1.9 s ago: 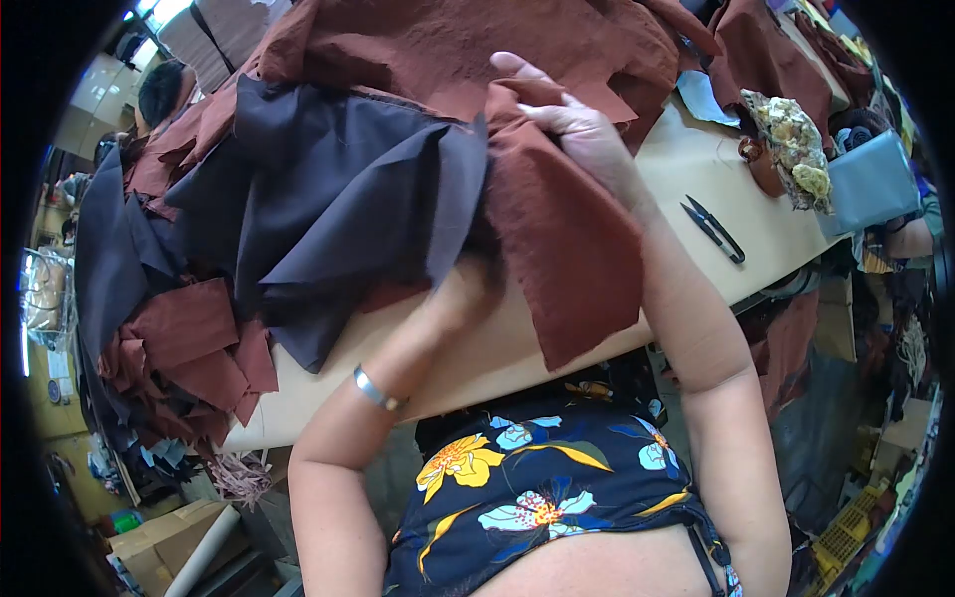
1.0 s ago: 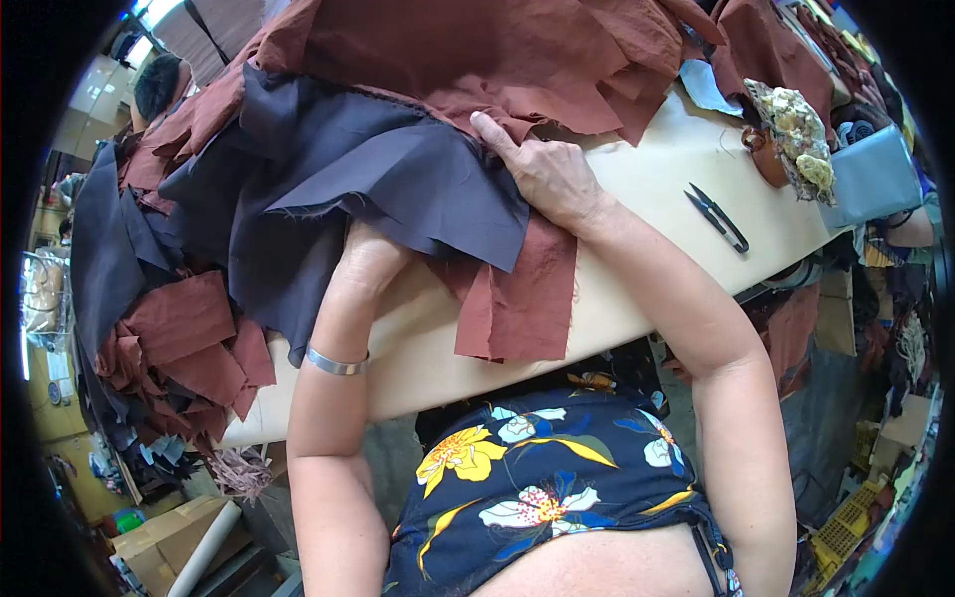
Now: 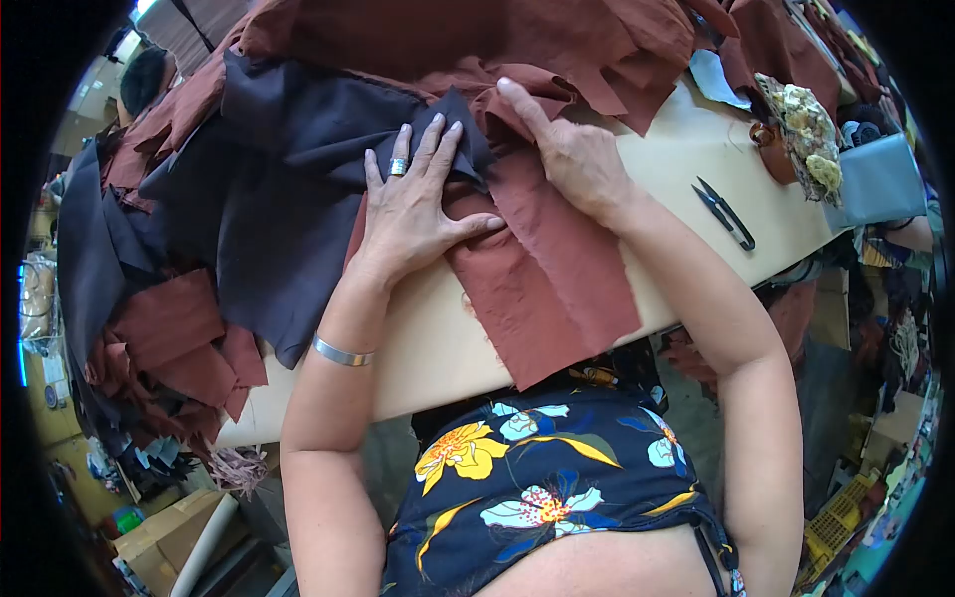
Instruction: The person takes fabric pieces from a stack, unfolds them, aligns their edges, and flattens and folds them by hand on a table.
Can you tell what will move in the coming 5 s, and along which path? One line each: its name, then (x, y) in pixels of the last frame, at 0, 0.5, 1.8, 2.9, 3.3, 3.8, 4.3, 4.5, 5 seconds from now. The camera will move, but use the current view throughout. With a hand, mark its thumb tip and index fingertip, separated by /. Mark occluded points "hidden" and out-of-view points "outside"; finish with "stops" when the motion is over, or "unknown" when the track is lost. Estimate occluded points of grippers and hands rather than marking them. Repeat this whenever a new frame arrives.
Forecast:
rust-red garment piece with dark navy lining: (440, 142) (433, 147) (464, 161) (478, 172) (482, 173) (484, 177) (487, 175) (481, 174) (480, 172)
left hand: (491, 214)/(456, 125) (482, 229)/(489, 198) (510, 298)/(538, 265) (506, 287)/(551, 249) (514, 289)/(557, 255) (506, 273)/(547, 235) (516, 265)/(535, 232) (519, 258)/(534, 221) (505, 252)/(543, 219)
right hand: (542, 133)/(510, 74) (530, 117)/(501, 54) (611, 222)/(625, 149) (609, 212)/(611, 146) (613, 222)/(606, 167) (593, 338)/(586, 319) (597, 198)/(613, 157) (582, 175)/(589, 120) (587, 182)/(579, 124)

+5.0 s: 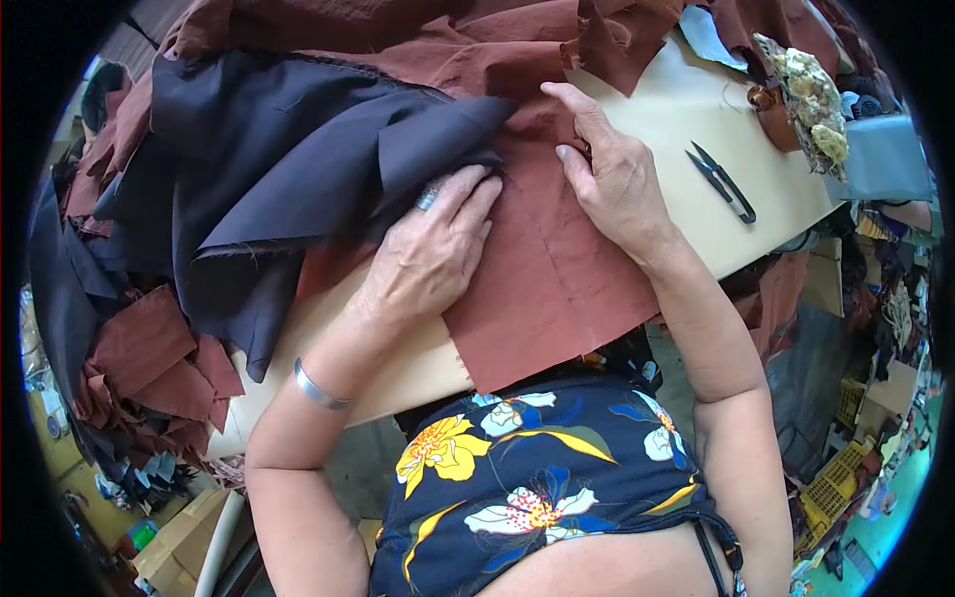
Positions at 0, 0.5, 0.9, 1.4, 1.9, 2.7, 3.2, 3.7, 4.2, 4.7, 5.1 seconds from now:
rust-red garment piece with dark navy lining: (440, 146) (443, 138) (438, 135) (454, 145) (455, 144) (450, 147) (449, 146) (448, 137) (431, 129) (426, 130) (413, 120)
left hand: (475, 235)/(516, 195) (467, 212)/(497, 174) (460, 191)/(493, 160) (456, 101)/(446, 80) (447, 79)/(441, 65) (464, 68)/(456, 53) (463, 63)/(460, 49) (452, 64)/(455, 51) (511, 157)/(514, 130) (500, 165)/(484, 119) (495, 125)/(481, 117)
right hand: (567, 149)/(555, 84) (550, 105)/(549, 36) (535, 179)/(521, 153) (520, 193)/(504, 163) (515, 184)/(496, 149) (506, 177)/(495, 140) (498, 165)/(487, 111) (521, 182)/(502, 136) (560, 360)/(538, 309) (554, 334)/(545, 314) (556, 335)/(544, 310)

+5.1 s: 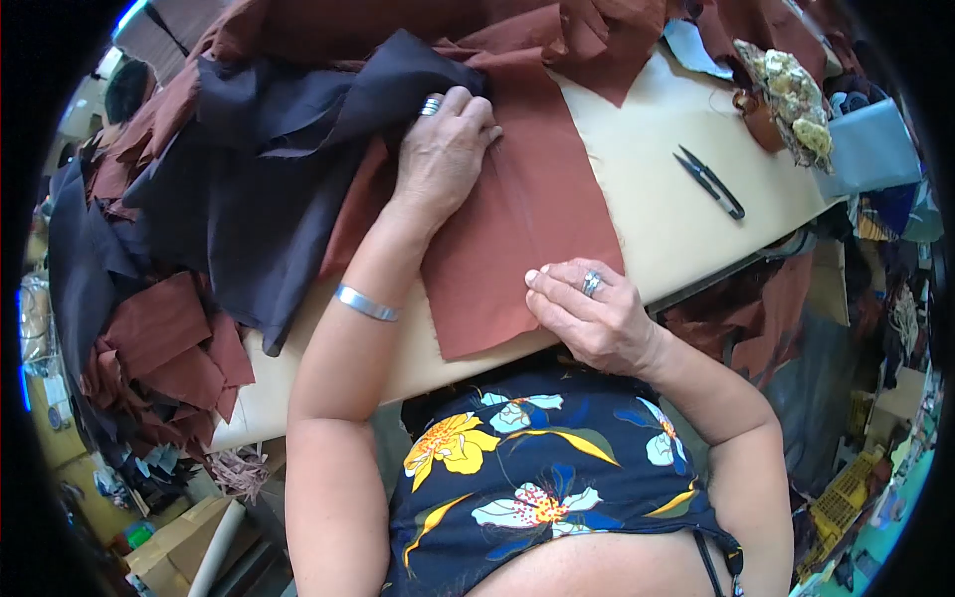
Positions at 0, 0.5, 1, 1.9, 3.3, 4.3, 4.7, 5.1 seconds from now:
rust-red garment piece with dark navy lining: (425, 127) (328, 163) (340, 181) (365, 99) (373, 166) (378, 119) (374, 166) (342, 150)
left hand: (497, 133)/(485, 127) (534, 333)/(511, 245) (468, 327)/(478, 306) (310, 296)/(317, 285) (303, 230)/(286, 219) (359, 188)/(371, 167) (360, 263)/(371, 240) (296, 233)/(316, 206)
right hand: (553, 320)/(541, 296) (334, 148)/(314, 122) (330, 6)/(330, 4) outside (552, 113)/(520, 78) (471, 124)/(447, 96) (510, 197)/(461, 154) (498, 101)/(457, 93)

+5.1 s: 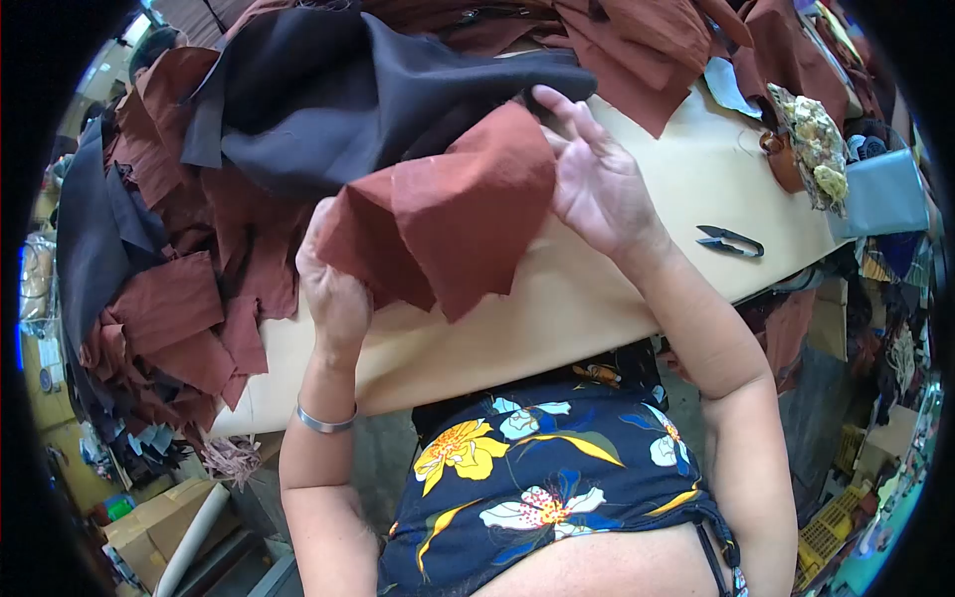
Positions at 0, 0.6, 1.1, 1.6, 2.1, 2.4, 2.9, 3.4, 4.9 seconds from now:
rust-red garment piece with dark navy lining: (403, 149) (421, 159) (431, 173) (444, 165) (424, 148) (431, 147) (442, 146) (436, 141) (446, 157)
left hand: (347, 228)/(369, 202) (399, 267)/(435, 230) (454, 290)/(487, 251) (442, 246)/(478, 211) (491, 223)/(508, 188) (418, 109)/(414, 84) (477, 213)/(473, 173) (445, 210)/(458, 175) (524, 317)/(572, 293)
right hand: (561, 125)/(517, 109) (464, 165)/(457, 148) (602, 228)/(585, 248) (571, 173)/(559, 166) (535, 152)/(543, 146) (537, 157)/(543, 151) (518, 118)/(528, 118) (524, 114)/(522, 119) (609, 234)/(593, 187)

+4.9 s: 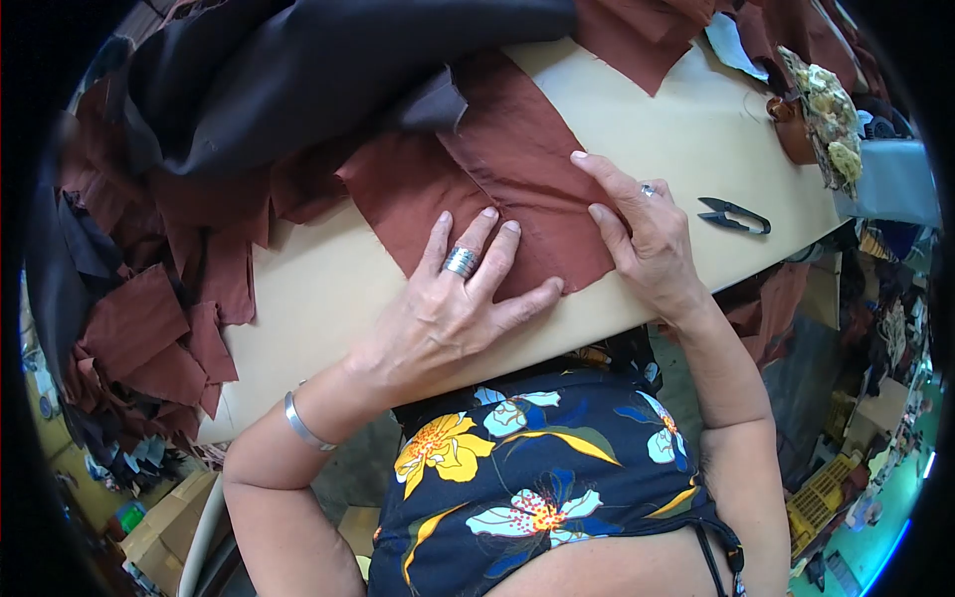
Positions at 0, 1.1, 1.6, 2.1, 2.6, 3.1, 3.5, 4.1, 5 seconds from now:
rust-red garment piece with dark navy lining: (395, 127) (402, 133) (404, 135) (402, 135) (407, 137) (400, 153) (401, 142) stops
left hand: (499, 309)/(555, 280) (519, 325)/(570, 291) (456, 252)/(508, 208) (442, 231)/(491, 186) (433, 228)/(492, 177) (455, 275)/(526, 245) (442, 219)/(475, 179) (420, 131)/(431, 103) (451, 86)/(421, 81)
right hand: (598, 209)/(579, 155) (581, 172)/(550, 121) (562, 136)/(528, 79) (568, 142)/(535, 90) (581, 312)/(563, 292) (567, 339)/(592, 322) (523, 119)/(522, 67) (506, 215)/(484, 183) (496, 206)/(472, 162)

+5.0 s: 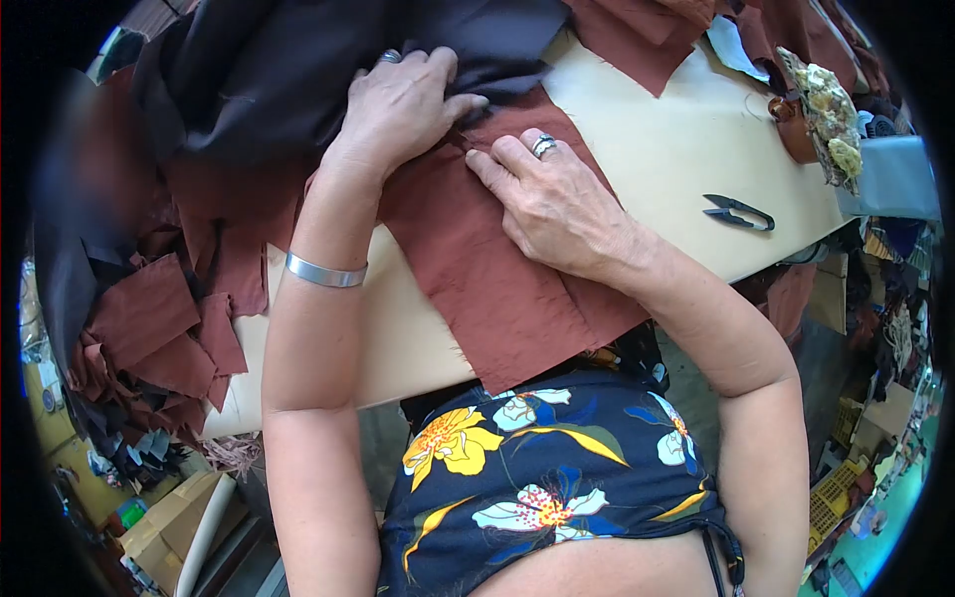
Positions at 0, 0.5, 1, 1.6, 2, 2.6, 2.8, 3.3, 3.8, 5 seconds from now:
rust-red garment piece with dark navy lining: (410, 142) (413, 142) (411, 144) (412, 136) (412, 139) (409, 128) (405, 122) (330, 129) (352, 100) (342, 90)
left hand: (465, 87)/(435, 81) (451, 74)/(432, 80) (451, 72)/(433, 74) (452, 120)/(435, 92) (447, 119)/(438, 96) (462, 129)/(444, 93) (471, 158)/(449, 105) (363, 197)/(336, 133) (276, 207)/(274, 195) (169, 127)/(175, 123)
right hand: (507, 201)/(485, 158) (504, 195)/(482, 152) (484, 165)/(471, 128) (584, 337)/(559, 297) (570, 333)/(564, 316) (573, 332)/(567, 321) (574, 332)/(567, 321) (666, 238)/(664, 229) (794, 123)/(798, 89) (520, 21)/(486, 0)

